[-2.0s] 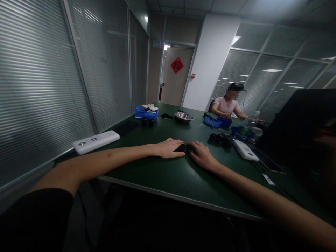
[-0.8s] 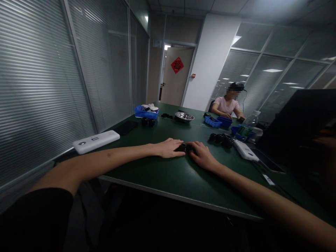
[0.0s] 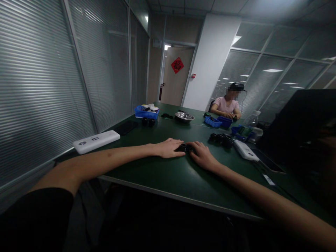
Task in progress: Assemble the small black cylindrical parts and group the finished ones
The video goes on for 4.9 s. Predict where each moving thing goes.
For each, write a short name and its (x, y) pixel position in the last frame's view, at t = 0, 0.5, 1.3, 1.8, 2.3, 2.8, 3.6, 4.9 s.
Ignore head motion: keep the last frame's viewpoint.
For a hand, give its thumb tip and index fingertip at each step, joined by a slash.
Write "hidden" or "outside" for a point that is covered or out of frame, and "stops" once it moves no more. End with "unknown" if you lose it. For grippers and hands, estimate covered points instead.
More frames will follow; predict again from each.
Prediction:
small black cylindrical part: (188, 148) (187, 147) (183, 148) (183, 147) (183, 146) (182, 148) (195, 140) hidden
left hand: (186, 155)/(186, 145) (186, 154)/(186, 146) (186, 155)/(186, 148) (186, 155)/(186, 136) (185, 155)/(186, 144) (185, 155)/(186, 145) (186, 152)/(182, 140) (185, 152)/(183, 143)
right hand: (191, 151)/(186, 145) (190, 149)/(186, 143) (189, 151)/(181, 144) (189, 152)/(183, 144) (188, 155)/(180, 148) (188, 155)/(179, 145) (192, 151)/(190, 141) (198, 150)/(194, 142)

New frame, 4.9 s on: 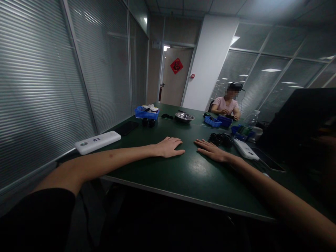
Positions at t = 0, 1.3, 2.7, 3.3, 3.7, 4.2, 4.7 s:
small black cylindrical part: hidden (175, 143) (163, 126) (186, 148) stops
small black cylindrical part: (152, 123) (152, 123) hidden (179, 146) stops
left hand: (186, 152)/(184, 143) (180, 145)/(181, 141) (165, 129)/(165, 127) (186, 155)/(187, 144) (185, 159)/(186, 153) stops
right hand: (199, 150)/(194, 141) (204, 148)/(201, 140) (201, 148)/(198, 141) (189, 149)/(190, 149) (188, 151)/(188, 147) (188, 152)/(184, 146) (189, 152)/(185, 147)

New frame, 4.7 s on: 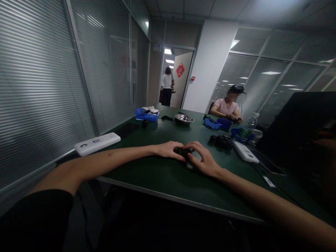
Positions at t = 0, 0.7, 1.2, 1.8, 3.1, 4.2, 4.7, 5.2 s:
right hand: (188, 154)/(184, 149) (188, 155)/(184, 146) (188, 154)/(185, 143) (189, 154)/(185, 144) (188, 154)/(185, 142) (188, 153)/(186, 141) (187, 154)/(185, 150) (189, 154)/(184, 150)

